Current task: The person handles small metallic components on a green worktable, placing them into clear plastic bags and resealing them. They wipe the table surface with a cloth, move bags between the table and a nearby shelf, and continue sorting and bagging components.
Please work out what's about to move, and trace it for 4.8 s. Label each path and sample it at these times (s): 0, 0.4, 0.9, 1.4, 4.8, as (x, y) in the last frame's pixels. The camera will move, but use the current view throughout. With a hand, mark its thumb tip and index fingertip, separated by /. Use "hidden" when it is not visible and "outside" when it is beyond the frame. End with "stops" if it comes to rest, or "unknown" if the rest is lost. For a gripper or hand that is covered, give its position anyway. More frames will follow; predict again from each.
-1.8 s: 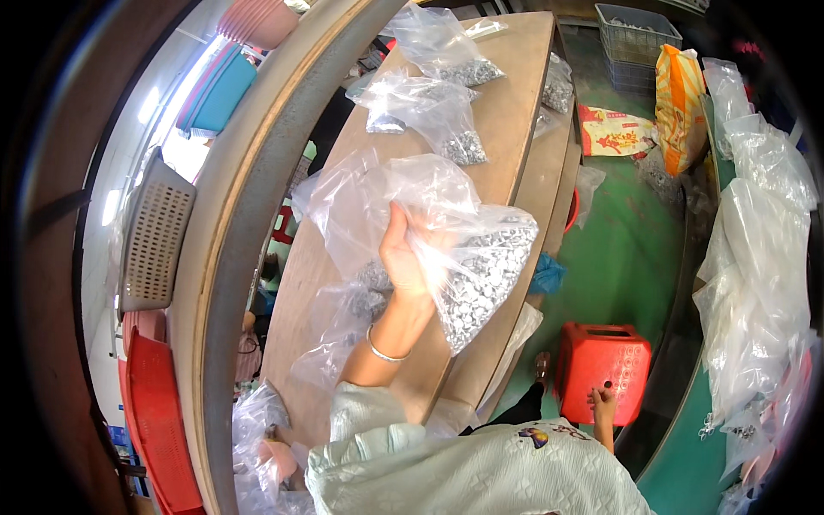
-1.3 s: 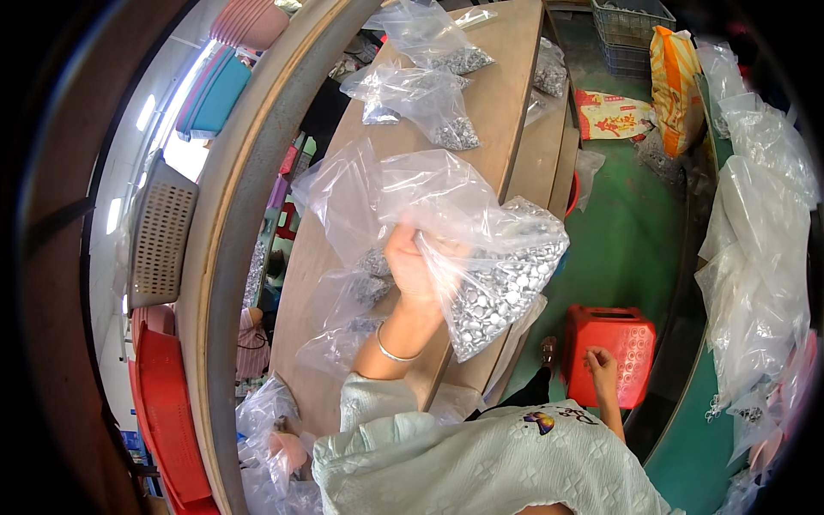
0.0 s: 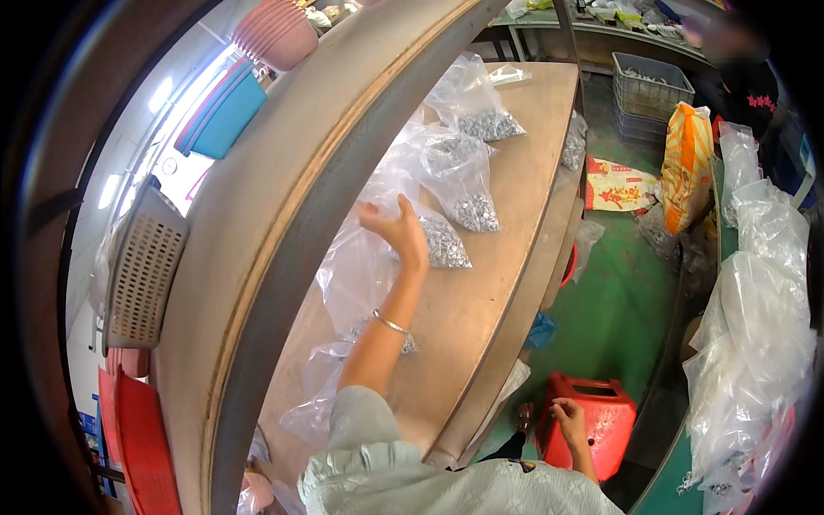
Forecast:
clear bag for flat silver studs: (453, 145) (453, 145) (468, 142) (649, 203) outside
left hand: (394, 191)/(369, 196) (421, 136)/(403, 125) (437, 80)/(430, 83) (647, 107)/(646, 131) outside
right hand: (555, 406)/(554, 401) (569, 413)/(568, 409) (575, 425)/(574, 422) (596, 415)/(610, 397) outside

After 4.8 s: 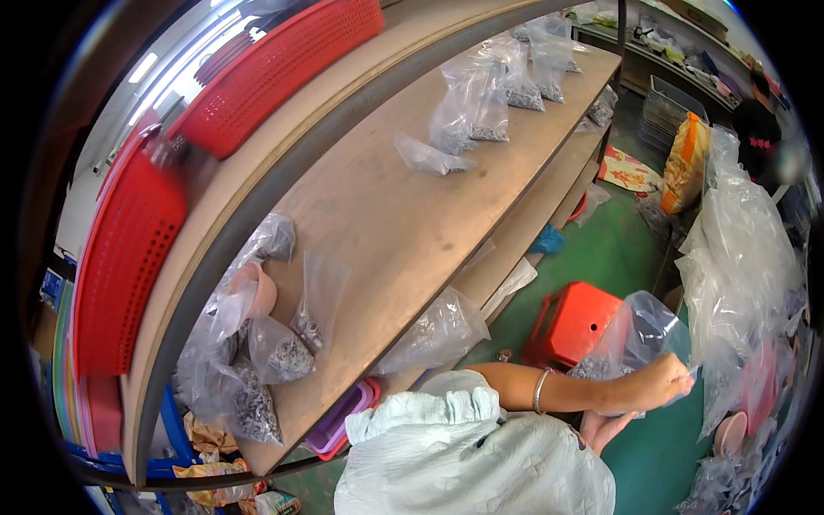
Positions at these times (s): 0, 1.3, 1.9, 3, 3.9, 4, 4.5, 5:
clear bag for flat silver studs: (628, 348) (637, 177) (606, 55) (554, 60) stops
small clear bag of metal rings: (451, 133) (451, 133) hidden (448, 140) (549, 127) (552, 129) (561, 130) (556, 118)
left hand: (690, 383)/(667, 391) (649, 191)/(651, 169) (472, 167)/(450, 148) (427, 137)/(431, 141) (535, 146)/(506, 115) (539, 161)/(514, 130) (537, 160)/(526, 143) (533, 154)/(523, 140)
right hand: (637, 406)/(630, 385) (637, 227)/(635, 234) (616, 59)/(611, 63) (559, 56)/(577, 53) (561, 150)/(545, 133) (566, 149)/(547, 135) (582, 140)/(547, 138) (581, 133)/(542, 132)

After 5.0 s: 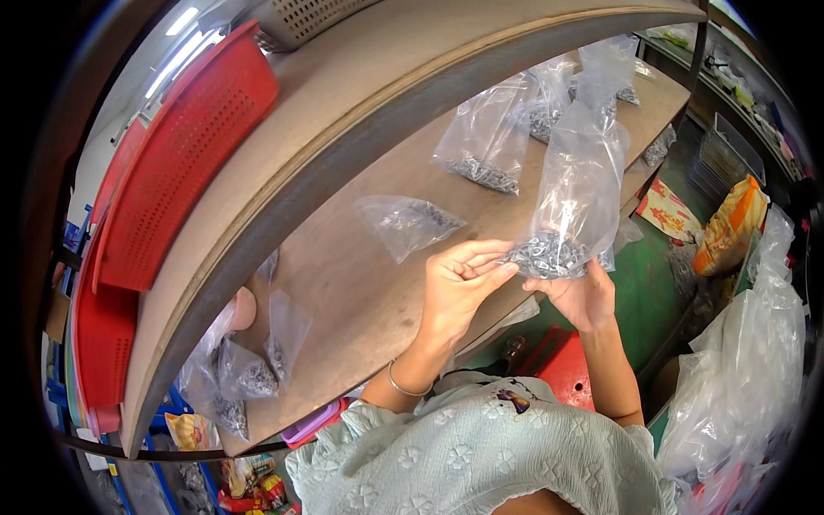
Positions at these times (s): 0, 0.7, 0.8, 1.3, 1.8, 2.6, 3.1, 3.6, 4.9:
clear bag for flat silver studs: (605, 92) (605, 92) (605, 92) (605, 92) (605, 92) (605, 92) (605, 92) (605, 92) (634, 88)
small clear bag of metal rings: (569, 212) (559, 194) (561, 193) (562, 186) (537, 187) (469, 185) (476, 186) stops
left hand: (512, 270)/(508, 243) (505, 258)/(502, 236) (504, 257)/(501, 236) (501, 251)/(499, 232) (489, 235)/(486, 221) (422, 227)/(411, 228) (446, 208)/(424, 197) (454, 230)/(409, 217) (471, 275)/(473, 270)
right hand: (597, 247)/(545, 225) (591, 231)/(541, 208) (592, 229)/(543, 203) (593, 225)/(548, 193) (568, 228)/(544, 197) (476, 193)/(471, 177) (483, 211)/(492, 186) (498, 166)/(502, 160) (645, 75)/(636, 84)

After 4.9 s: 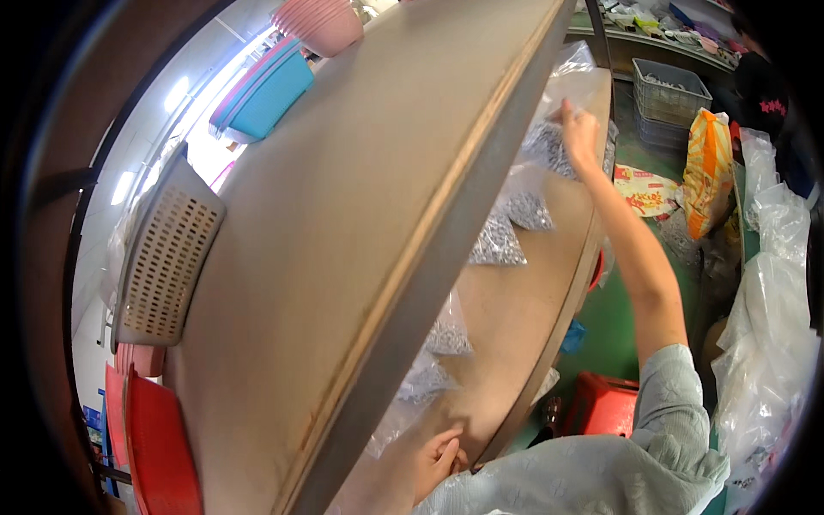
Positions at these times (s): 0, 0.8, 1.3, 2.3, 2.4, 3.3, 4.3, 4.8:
clear bag for flat silver studs: (556, 129) (721, 468) hidden outside outside outside hidden hidden
left hand: (457, 444)/(460, 432) (650, 485)/(676, 436) outside outside outside outside unknown
right hand: (562, 103)/(556, 119) (760, 465)/(746, 465) unknown

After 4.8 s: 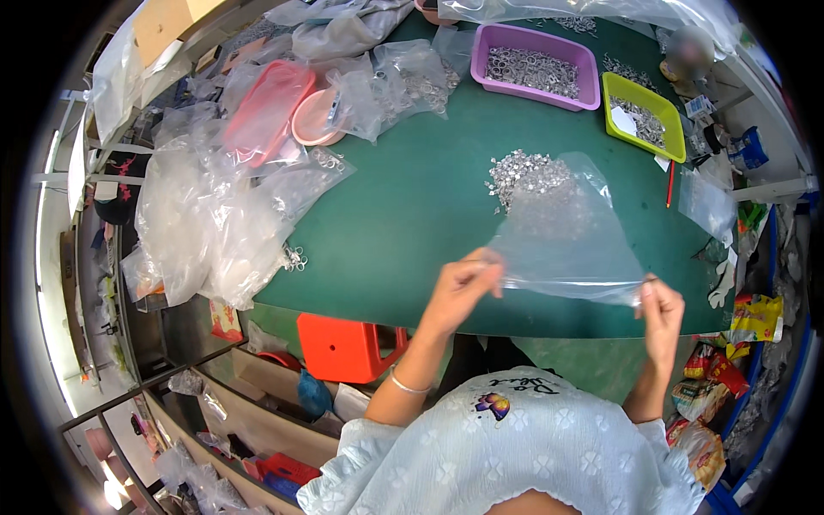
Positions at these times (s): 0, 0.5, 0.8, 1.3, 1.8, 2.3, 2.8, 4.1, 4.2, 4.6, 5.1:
clear bag for flat silver studs: (566, 238) (400, 239) (381, 223) (381, 223) (381, 223) (381, 223) hidden hidden hidden hidden hidden
left hand: (494, 270)/(493, 293) (322, 262)/(331, 258) (298, 220)/(288, 210) (452, 333)/(452, 319) (387, 428)/(380, 421) (319, 509)/(313, 505) outside (306, 513)/(304, 509) (306, 513)/(303, 509) outside/(302, 511) outside/(309, 512)
right hand: (641, 284)/(642, 309) (418, 320)/(420, 317) (393, 320)/(384, 309) (462, 301)/(458, 298) (386, 374)/(384, 375) (253, 458)/(252, 458) (205, 486)/(200, 489) (240, 509)/(239, 509) (243, 510)/(242, 510) (217, 496)/(217, 493) (212, 488)/(212, 487)

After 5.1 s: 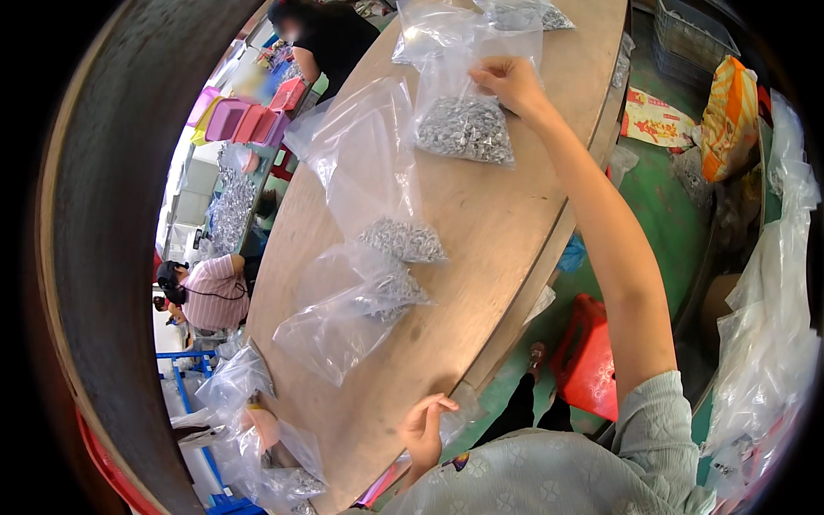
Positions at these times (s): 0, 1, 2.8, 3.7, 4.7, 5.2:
large clear bag of silver metal parts: (458, 106) (461, 130) stops
left hand: (436, 405)/(442, 396) (439, 412)/(448, 402) (424, 392)/(431, 383) (453, 406)/(461, 395) outside outside
right hand: (472, 74)/(473, 73) (434, 25)/(444, 43) (455, 102)/(451, 97) (477, 76)/(477, 61) outside outside

